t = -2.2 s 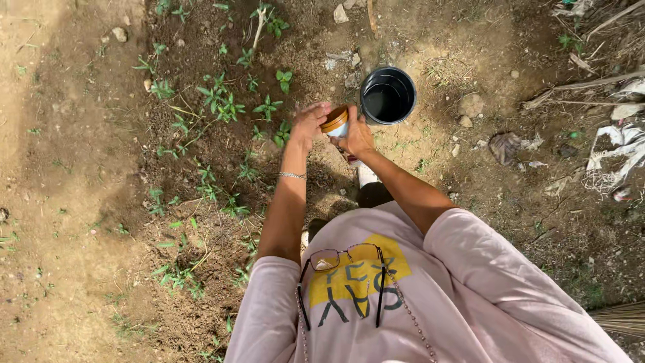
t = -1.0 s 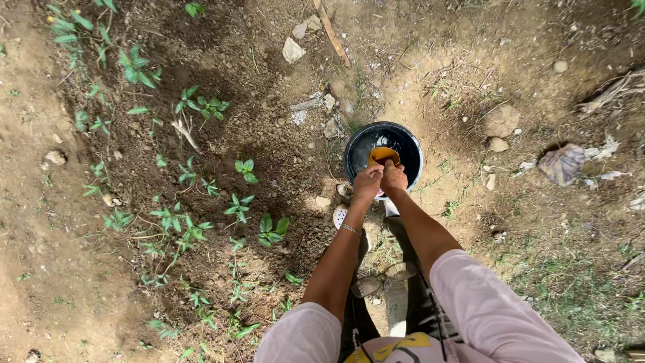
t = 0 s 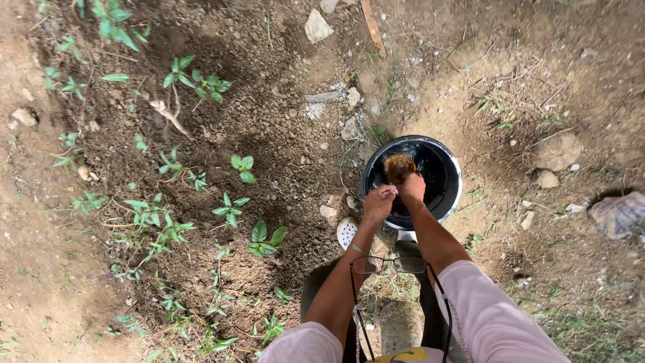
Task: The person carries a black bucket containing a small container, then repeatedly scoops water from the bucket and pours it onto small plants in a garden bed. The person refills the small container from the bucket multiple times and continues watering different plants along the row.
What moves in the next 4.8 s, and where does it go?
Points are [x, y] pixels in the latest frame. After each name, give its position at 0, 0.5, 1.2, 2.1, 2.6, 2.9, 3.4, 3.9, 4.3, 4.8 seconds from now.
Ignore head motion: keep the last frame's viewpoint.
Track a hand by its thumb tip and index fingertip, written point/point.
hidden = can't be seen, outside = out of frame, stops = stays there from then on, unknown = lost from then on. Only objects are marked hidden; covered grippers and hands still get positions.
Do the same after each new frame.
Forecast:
small white container with orange rim: [399, 168] [406, 232] outside outside outside outside outside outside outside outside
left hand: [394, 193]/[394, 189] [381, 231]/[380, 223] outside outside outside outside outside outside outside outside
right hand: [399, 181]/[404, 178] [409, 257]/[411, 244] outside outside outside outside outside outside outside outside

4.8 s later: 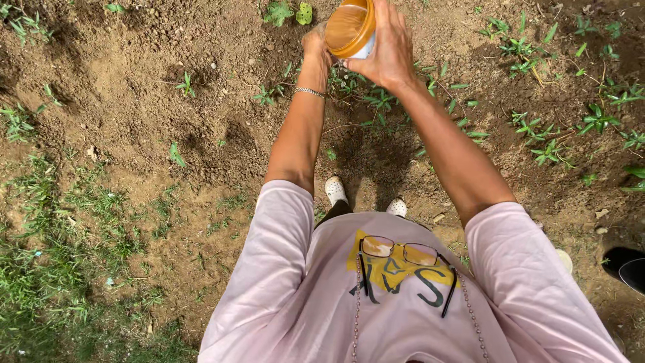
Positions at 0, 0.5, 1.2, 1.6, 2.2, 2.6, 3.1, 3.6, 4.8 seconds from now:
small white container with orange rim: [355, 32] [358, 21] [419, 36] [377, 83] [344, 121] [311, 91] [233, 47] [205, 21] [150, 134]
left hand: [328, 19]/[333, 20] [326, 10]/[330, 16] [397, 39]/[402, 49] [358, 66]/[371, 71] [316, 104]/[325, 107] [293, 80]/[303, 86] [235, 39]/[248, 37] [219, 20]/[225, 26] [177, 111]/[185, 113]
right hand: [349, 63]/outside [351, 49]/outside [405, 67]/[451, 2] [370, 114]/[393, 52] [340, 152]/[352, 94] [308, 124]/[318, 61] [235, 82]/[227, 8] [209, 56]/outside [160, 163]/[133, 103]

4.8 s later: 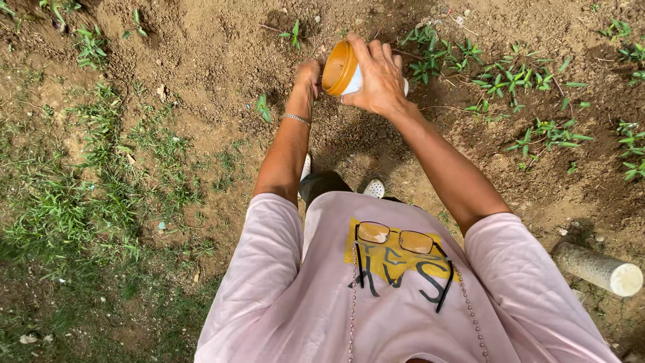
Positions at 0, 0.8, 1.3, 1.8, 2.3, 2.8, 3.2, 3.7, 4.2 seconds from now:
small white container with orange rim: [353, 73] [297, 57] [265, 52] [220, 49] [237, 17] outside outside outside outside
left hand: [324, 59]/[329, 62] [298, 55]/[300, 59] [274, 51]/[280, 54] [237, 47]/[243, 51] [227, 43]/[233, 45] outside outside outside outside
right hand: [348, 107]/[352, 35] [290, 90]/[300, 20] [262, 86]/[259, 14] [220, 81]/[202, 9] [239, 49]/outside [263, 19]/outside outside outside outside

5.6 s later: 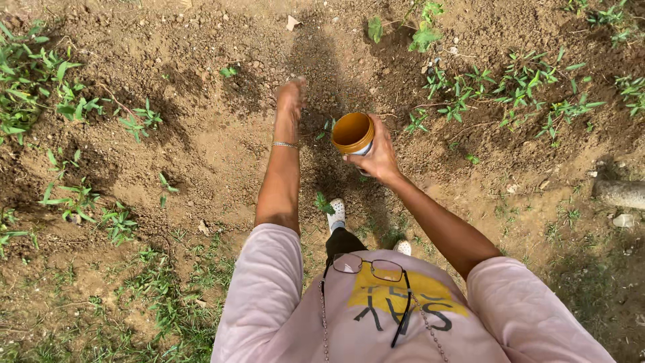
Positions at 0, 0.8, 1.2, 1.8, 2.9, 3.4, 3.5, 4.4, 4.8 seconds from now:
small white container with orange rim: [356, 139] [375, 199] [317, 260] [154, 257] [21, 182] [45, 227] [43, 230] [34, 222] [152, 215]
left hand: [293, 83]/[301, 85] [343, 146]/[346, 148] [292, 196]/[295, 197] [161, 205]/[168, 204] [71, 132]/[82, 130] [91, 177]/[102, 174] [90, 177]/[100, 175] [94, 178]/[100, 176] [163, 169]/[172, 164]
right hand: [346, 161]/[373, 112] [363, 218]/[387, 175] [309, 279]/[321, 234] [166, 286]/[140, 230] [44, 208]/outside [52, 251]/outside [50, 254]/outside [49, 241]/[2, 196] [145, 235]/[159, 194]

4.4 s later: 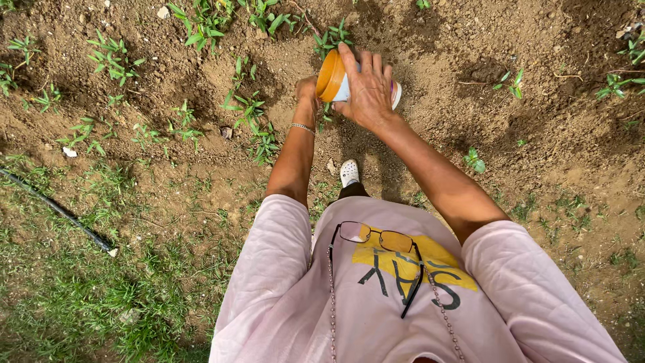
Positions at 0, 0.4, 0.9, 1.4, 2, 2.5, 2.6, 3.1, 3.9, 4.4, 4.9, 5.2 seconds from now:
small white container with orange rim: [349, 83] [434, 101] [591, 184] outside outside outside outside outside outside outside outside outside
left hand: [321, 77]/[325, 77] [394, 76]/[401, 74] [600, 140]/[605, 137] outside outside outside outside outside outside outside outside outside
right hand: [342, 109]/[346, 46] [413, 123]/[461, 76] [562, 187]/[636, 187] [644, 278]/outside outside outside outside outside outside outside outside outside

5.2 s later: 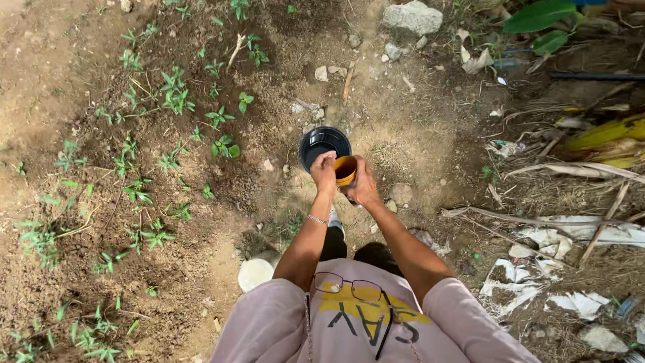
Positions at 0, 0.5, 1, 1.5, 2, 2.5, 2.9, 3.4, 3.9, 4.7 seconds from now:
small white container with orange rim: [346, 172] [331, 143] [321, 150] [322, 153] [321, 170] [317, 228] [314, 342] outside outside outside
black bucket: [324, 149] [324, 149] [328, 158] [331, 159] [321, 177] [307, 235] [300, 332] outside outside outside
left hand: [331, 153]/[334, 149] [321, 144]/[321, 142] [318, 159]/[311, 162] [318, 166]/[313, 167] [316, 191]/[317, 199] [313, 268]/[321, 273] outside outside outside outside
right hand: [342, 189]/[357, 154] [334, 158]/[341, 130] [343, 157]/[358, 144] [348, 157]/[356, 150] [334, 156]/[332, 154] [306, 212]/[306, 211] [301, 315]/[301, 313] outside outside outside

